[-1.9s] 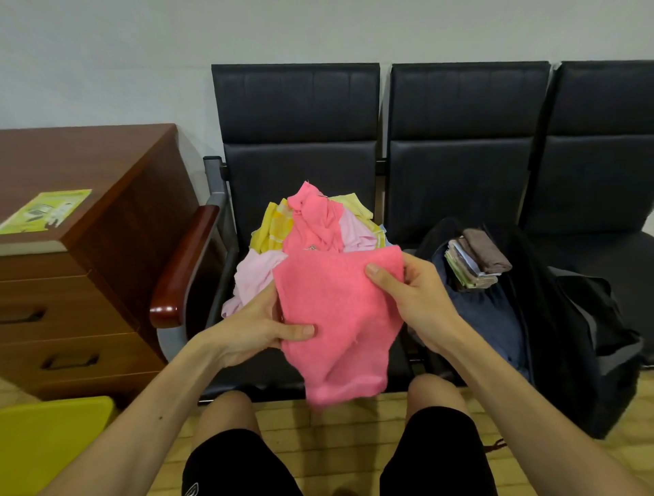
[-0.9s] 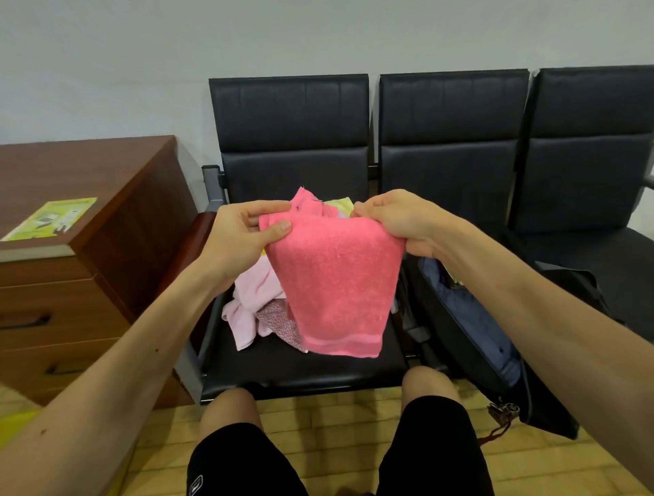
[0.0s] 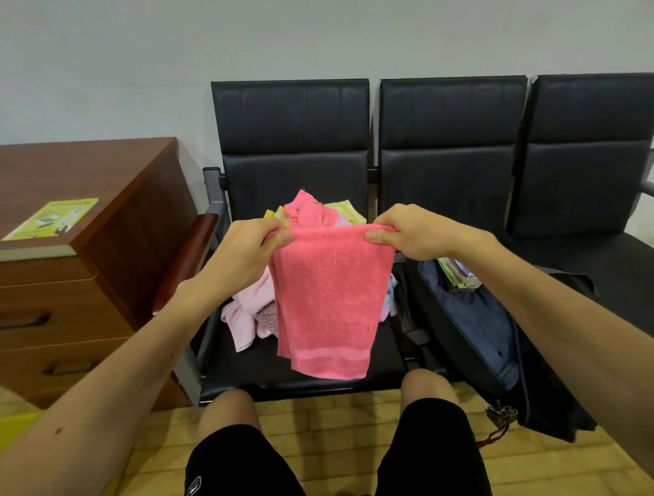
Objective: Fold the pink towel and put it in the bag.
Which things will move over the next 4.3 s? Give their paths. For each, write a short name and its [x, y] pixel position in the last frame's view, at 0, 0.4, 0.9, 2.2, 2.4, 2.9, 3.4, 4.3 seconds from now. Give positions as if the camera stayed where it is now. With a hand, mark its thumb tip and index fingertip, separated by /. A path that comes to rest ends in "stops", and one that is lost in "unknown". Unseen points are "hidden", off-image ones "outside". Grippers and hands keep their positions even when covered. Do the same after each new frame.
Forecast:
bright pink towel: [329, 299] [338, 302] [318, 344] [354, 335] [359, 337] [337, 335] [331, 300] [394, 305]
left hand: [291, 231]/[282, 244] [296, 234]/[292, 251] [295, 226]/[299, 250] [311, 298]/[338, 308] [324, 296]/[340, 297] [309, 278]/[304, 280] [298, 277]/[295, 257] [349, 230]/[342, 218]
right hand: [365, 233]/[392, 245] [374, 249]/[393, 266] [341, 365]/[333, 352] [380, 284]/[367, 285] [380, 287]/[366, 292] [374, 283]/[388, 272] [365, 281]/[368, 242] [433, 295]/[405, 277]

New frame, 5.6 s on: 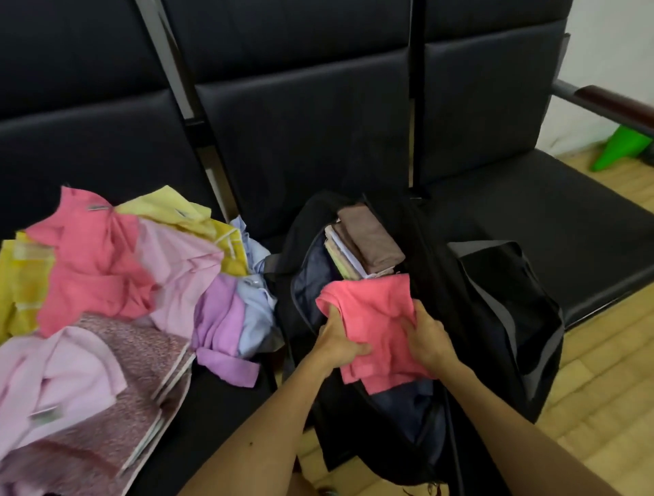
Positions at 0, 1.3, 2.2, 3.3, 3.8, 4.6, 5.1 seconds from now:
pale pink towel: [53, 384] [78, 362] [65, 372] outside outside outside outside
left hand: [375, 348]/[325, 298] [63, 445]/[68, 437] outside unknown
right hand: [405, 319]/[406, 305] [85, 445]/[83, 420] outside unknown

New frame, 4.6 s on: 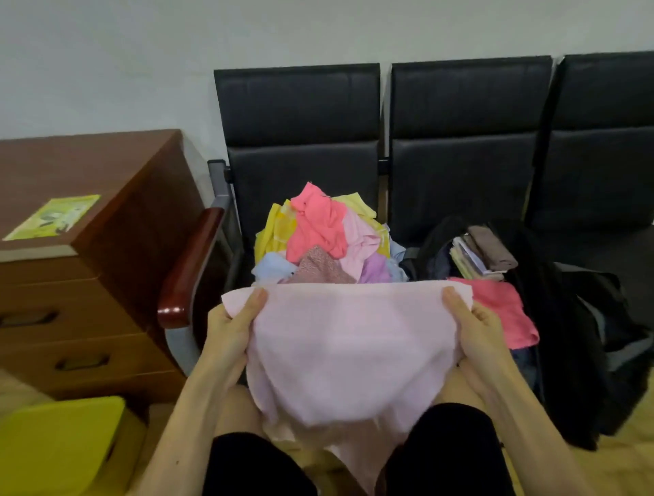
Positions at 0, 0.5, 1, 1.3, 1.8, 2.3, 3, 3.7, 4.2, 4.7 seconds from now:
pale pink towel: [349, 358] [345, 375] [339, 385] [326, 383] [324, 382] [336, 384] [340, 327] [345, 338] [316, 354] [333, 366]
left hand: [263, 290]/[272, 293] [279, 343]/[279, 344] [324, 348]/[327, 360] [318, 344]/[325, 354] [323, 338]/[338, 342] [336, 339]/[353, 340] [296, 268]/[309, 290] [305, 279]/[326, 293] [298, 288]/[314, 293] [288, 316]/[297, 324]
right hand: [443, 290]/[433, 304] [417, 327]/[410, 331] [354, 340]/[348, 351] [332, 344]/[325, 357] [323, 362]/[312, 343] [345, 363]/[331, 331] [383, 267]/[374, 275] [387, 280]/[371, 287] [321, 380]/[331, 376] [355, 349]/[322, 341]

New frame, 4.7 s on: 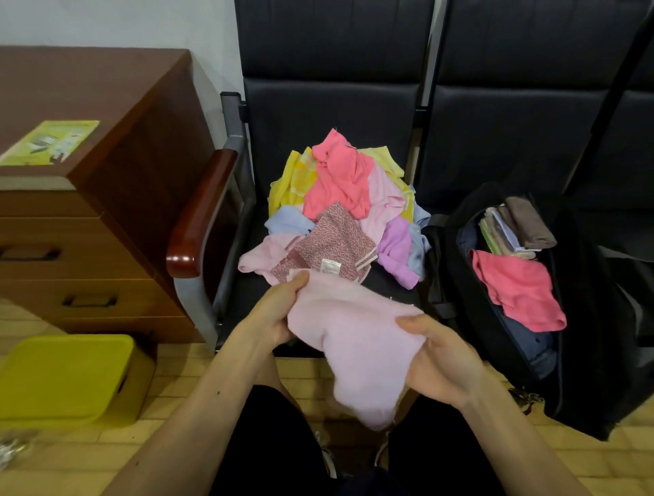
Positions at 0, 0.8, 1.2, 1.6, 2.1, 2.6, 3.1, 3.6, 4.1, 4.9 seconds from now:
pale pink towel: [360, 337] [356, 329] [381, 312] [357, 350] [369, 334] [376, 329] [364, 285] [360, 294] [363, 320] [363, 356]
right hand: [400, 331]/[354, 313] [393, 287]/[367, 277] [438, 249]/[430, 251] [406, 282]/[358, 302] [393, 310]/[383, 300] [404, 295]/[430, 282] [426, 227]/[434, 206] [416, 230]/[417, 201] [428, 257]/[430, 249] [389, 364]/[385, 356]

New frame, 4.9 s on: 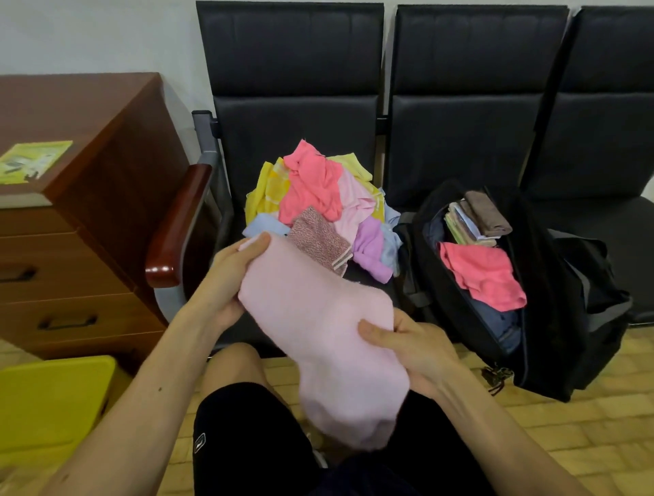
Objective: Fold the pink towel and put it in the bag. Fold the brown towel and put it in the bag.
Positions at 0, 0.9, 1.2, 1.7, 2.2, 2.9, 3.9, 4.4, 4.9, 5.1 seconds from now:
pale pink towel: [332, 332] [327, 360] [329, 305] [308, 234] [332, 248] [410, 324] [478, 273] [485, 266] stops
brown speckled towel: [319, 237] [319, 237] [319, 237] [319, 237] [319, 237] [319, 237] [319, 237] [319, 237] [319, 237] [297, 175]
left hand: [269, 237]/[278, 243] [307, 305]/[315, 312] [298, 263]/[298, 269] [271, 225]/[268, 204] [293, 195]/[289, 188] [422, 305]/[408, 250] [478, 279]/[447, 242] [447, 265]/[443, 251] [318, 288]/[313, 288] [311, 299]/[308, 286]
right hand: [353, 332]/[347, 324] [339, 326]/[347, 314] [352, 269]/[385, 242] [341, 216]/[335, 187] [374, 214]/[391, 222] [439, 326]/[423, 318] [504, 262]/[511, 258] [482, 269]/[496, 256] [338, 288]/[337, 282] [324, 295]/[318, 290]

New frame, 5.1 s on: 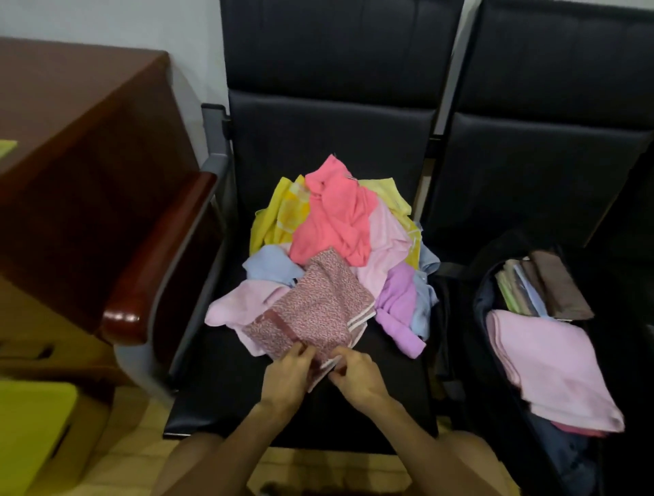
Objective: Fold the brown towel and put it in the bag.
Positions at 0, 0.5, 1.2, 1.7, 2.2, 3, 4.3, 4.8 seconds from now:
brown speckled towel: [317, 312] [313, 311] [314, 340] [371, 387] [448, 403] [375, 473] outside outside
left hand: [316, 370]/[314, 351] [316, 383]/[313, 372] [321, 234]/[323, 232] [392, 195]/[426, 142] [424, 428]/[431, 366] [188, 298]/[207, 294] [351, 494]/outside outside/[372, 488]
right hand: [334, 373]/[326, 363] [335, 359]/[328, 355] [338, 232]/[332, 246] unknown

